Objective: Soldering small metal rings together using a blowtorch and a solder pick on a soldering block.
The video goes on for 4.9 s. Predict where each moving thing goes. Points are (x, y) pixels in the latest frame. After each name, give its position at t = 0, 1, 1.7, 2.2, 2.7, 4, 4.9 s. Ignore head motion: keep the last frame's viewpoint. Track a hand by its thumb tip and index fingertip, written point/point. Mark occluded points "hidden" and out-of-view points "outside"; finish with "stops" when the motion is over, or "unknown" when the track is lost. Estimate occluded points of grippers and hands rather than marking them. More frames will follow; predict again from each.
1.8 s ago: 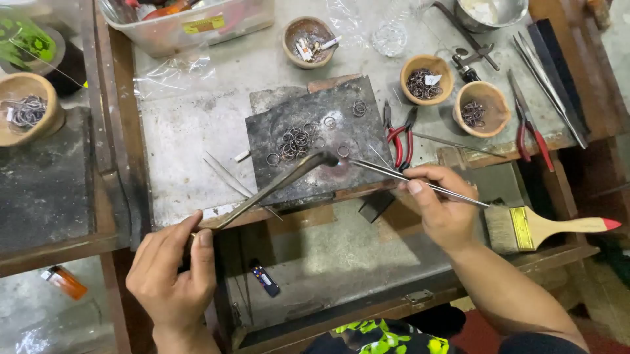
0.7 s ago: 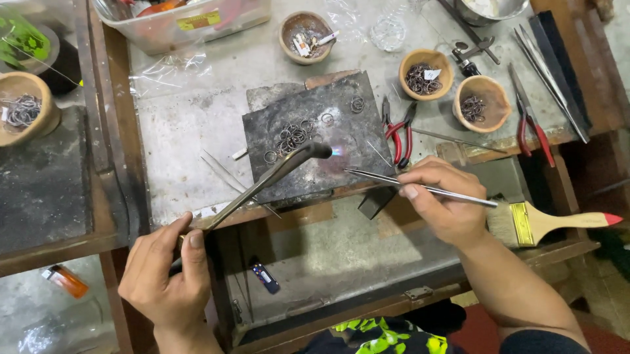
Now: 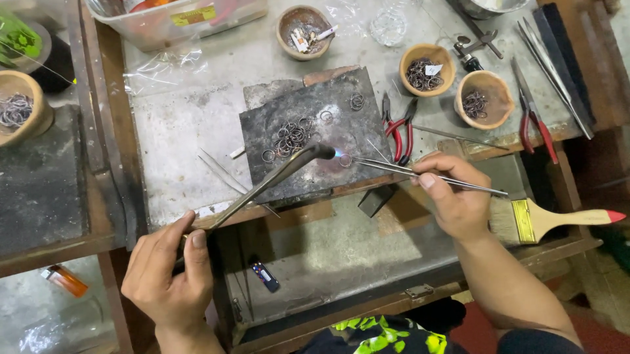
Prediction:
brass blowtorch: (254, 193) (242, 191) (253, 197) (241, 190) (242, 190) (242, 190) (251, 194)
long steel tweezers: (430, 177) (419, 192) (413, 198) (411, 199) stops
left hand: (195, 230)/(192, 217) (178, 234)/(175, 224) (192, 233)/(190, 221) (176, 234)/(175, 222) (178, 235)/(175, 221) (179, 234)/(176, 220) (188, 232)/(188, 220)
right hand: (424, 174)/(415, 169) (408, 196)/(408, 189) (404, 203)/(407, 194) (402, 201)/(402, 196) stops

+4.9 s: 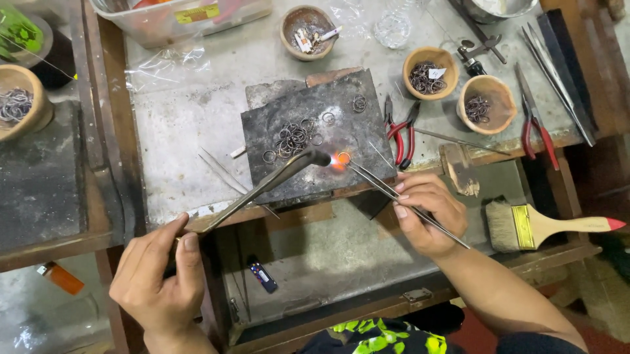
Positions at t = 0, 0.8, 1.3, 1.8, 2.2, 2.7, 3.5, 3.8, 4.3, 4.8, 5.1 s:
brass blowtorch: (251, 195) (247, 190) (252, 185) (254, 185) (253, 194) (259, 190) (221, 179) (250, 191) (253, 188) (274, 190) (243, 181)
left hand: (186, 233)/(187, 220) (184, 230)/(183, 218) (195, 224)/(191, 213) (198, 223)/(193, 212) (192, 230)/(193, 218) (201, 227)/(198, 218) (161, 234)/(159, 218) (185, 231)/(183, 219) (191, 227)/(189, 217) (217, 225)/(212, 214) (184, 226)/(182, 215)

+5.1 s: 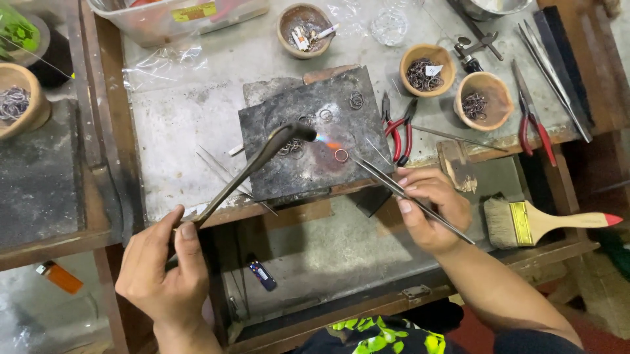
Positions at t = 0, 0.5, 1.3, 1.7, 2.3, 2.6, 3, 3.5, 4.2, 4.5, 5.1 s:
brass blowtorch: (241, 178) (204, 171) (210, 173) (205, 170) (211, 177) (212, 178) (219, 181) (253, 193) (264, 197) (258, 195) (274, 190)
long steel tweezers: (414, 201) (413, 201) (431, 187) (433, 185) (422, 185) (425, 176) (419, 167) (423, 174) (421, 180) stops
thin solder wire: (377, 149) (377, 149) (377, 149) (377, 149) (358, 166) (354, 163) (355, 163) (359, 177) (356, 182) stops
left hand: (182, 223)/(180, 211) (154, 230)/(154, 216) (158, 228)/(157, 215) (154, 229)/(151, 214) (156, 232)/(156, 217) (156, 231)/(155, 216) (161, 231)/(160, 215) (189, 230)/(186, 214) (203, 229)/(198, 217) (196, 229)/(193, 216) (218, 224)/(211, 210)
right hand: (403, 202)/(408, 191) (405, 202)/(407, 193) (425, 186)/(427, 180) (423, 183)/(425, 177) (411, 180)/(409, 177) (422, 173)/(416, 168) (419, 165)/(415, 163) (425, 173)/(418, 169) (420, 178)/(415, 176) stops

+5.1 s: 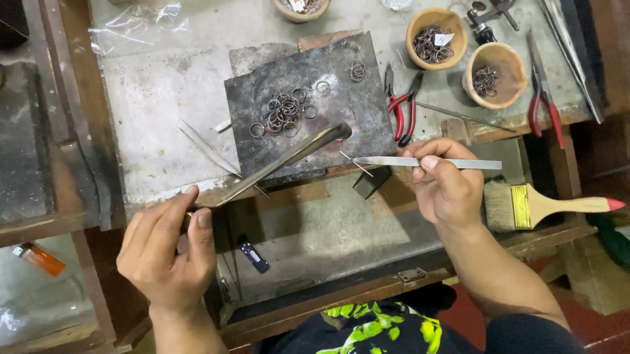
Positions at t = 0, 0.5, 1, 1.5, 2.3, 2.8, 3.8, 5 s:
brass blowtorch: (266, 172) (247, 170) (250, 171) (239, 169) (245, 172) (252, 173) (253, 173) (242, 165)
thin solder wire: (356, 163) (357, 161) (357, 158) (356, 154) (356, 154) (355, 154) (357, 155) (368, 129)
left hand: (202, 209)/(195, 194) (176, 212)/(174, 197) (180, 214)/(176, 196) (168, 215)/(164, 195) (175, 216)/(169, 197) (182, 215)/(177, 197) (183, 214)/(178, 195) (172, 211)/(168, 195)

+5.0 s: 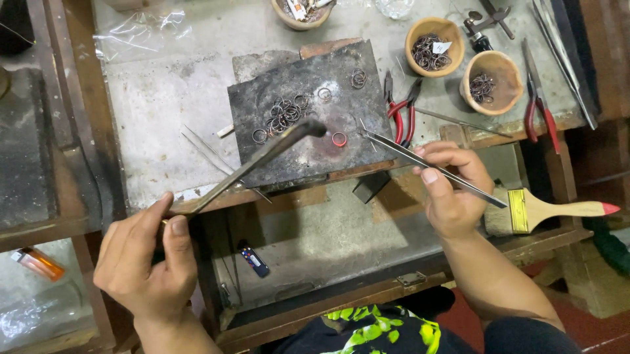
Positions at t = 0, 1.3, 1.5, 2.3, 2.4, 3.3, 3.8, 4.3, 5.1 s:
brass blowtorch: (244, 170) (179, 153) (180, 153) (171, 153) (173, 153) (247, 176) stops
long steel tweezers: (434, 169) (436, 158) (439, 156) (420, 139) (410, 125) (437, 156) (420, 185) (417, 189) (415, 190)
small metal ring: (339, 140) (352, 161) (354, 158) hidden hidden hidden hidden hidden hidden
left hand: (174, 216)/(170, 200) (123, 224)/(116, 203) (126, 225)/(117, 203) (119, 225)/(113, 205) (121, 227)/(113, 205) (175, 220)/(172, 205) stops
right hand: (427, 169)/(430, 160) (437, 157)/(432, 153) (440, 154)/(433, 147) (408, 138)/(408, 126) (399, 125)/(397, 112) (420, 157)/(415, 146) (411, 188)/(414, 179) (408, 191)/(410, 184) (406, 192)/(409, 185)

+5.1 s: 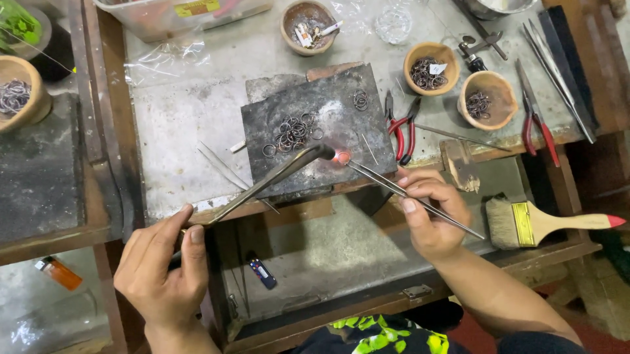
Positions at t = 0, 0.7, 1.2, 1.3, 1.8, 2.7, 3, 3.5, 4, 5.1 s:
brass blowtorch: (257, 188) (256, 187) (257, 187) (257, 188) (260, 188) (252, 187) (257, 188) (255, 187) (239, 183) (260, 181)
left hand: (194, 225)/(190, 212) (193, 225)/(187, 210) (195, 226)/(190, 211) (195, 226)/(191, 211) (196, 226)/(192, 211) (188, 226)/(185, 212) (194, 225)/(191, 212) (191, 225)/(189, 211) (173, 227)/(170, 213) (198, 220)/(196, 207)

